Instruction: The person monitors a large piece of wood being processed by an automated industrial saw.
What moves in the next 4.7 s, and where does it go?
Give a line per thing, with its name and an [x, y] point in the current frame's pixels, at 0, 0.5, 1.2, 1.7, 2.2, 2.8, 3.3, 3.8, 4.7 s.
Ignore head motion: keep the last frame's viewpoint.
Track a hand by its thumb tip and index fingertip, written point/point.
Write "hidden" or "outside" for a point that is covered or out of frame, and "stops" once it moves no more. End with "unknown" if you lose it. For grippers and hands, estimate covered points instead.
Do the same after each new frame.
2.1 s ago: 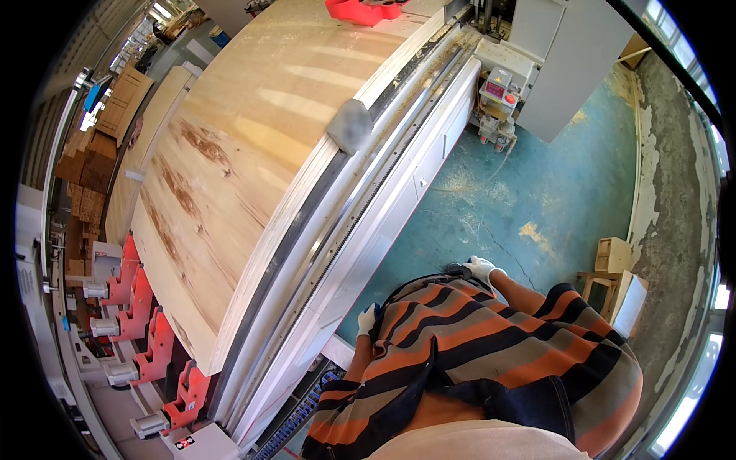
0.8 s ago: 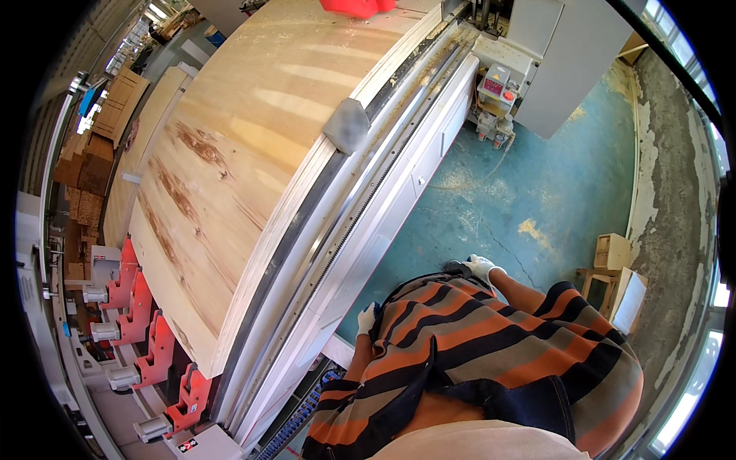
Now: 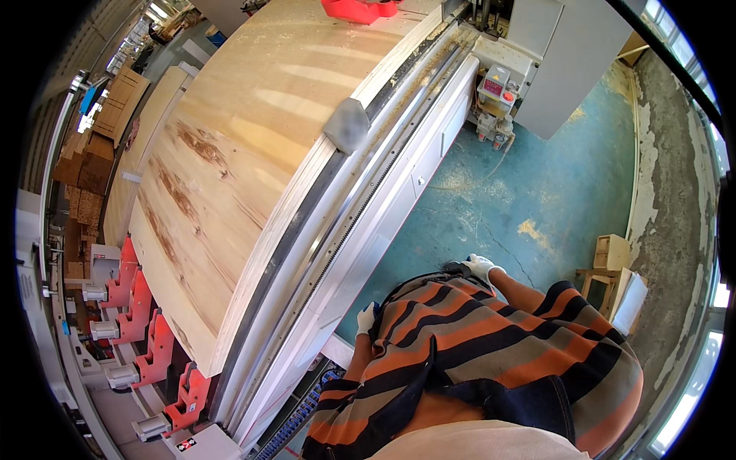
left hand: [378, 306]/[376, 309] [378, 307]/[377, 309] [378, 308]/[378, 309] [378, 307]/[380, 309] [378, 319]/[377, 321] [377, 326]/[375, 326] stops
right hand: [468, 268]/[464, 264] [469, 265]/[467, 263] [472, 269]/[468, 265] [473, 269]/[468, 265] [471, 282]/[466, 277] [468, 285]/[467, 281] stops

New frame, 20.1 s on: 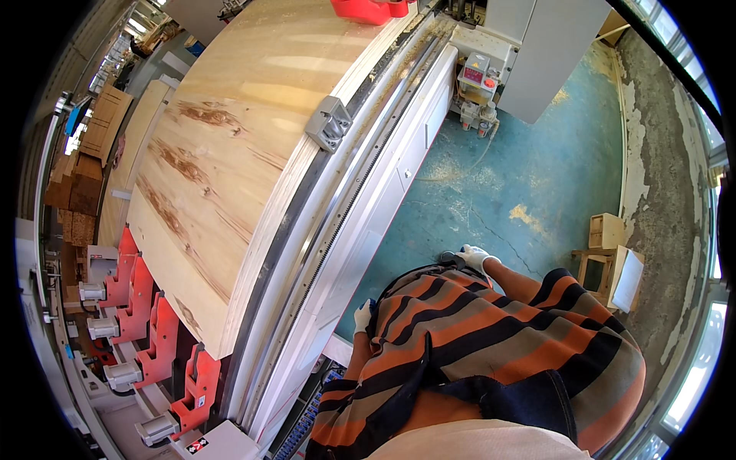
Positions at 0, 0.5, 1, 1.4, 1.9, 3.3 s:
left hand: [374, 304]/[372, 306] [372, 305]/[370, 306] [368, 301]/[370, 300] [371, 314]/[374, 318] [385, 285]/[385, 289] [519, 196]/[516, 201]
right hand: [457, 255]/[464, 254] [457, 258]/[459, 254] [465, 272]/[457, 265] [465, 296]/[458, 290] [491, 291]/[486, 284] [584, 268]/[581, 275]

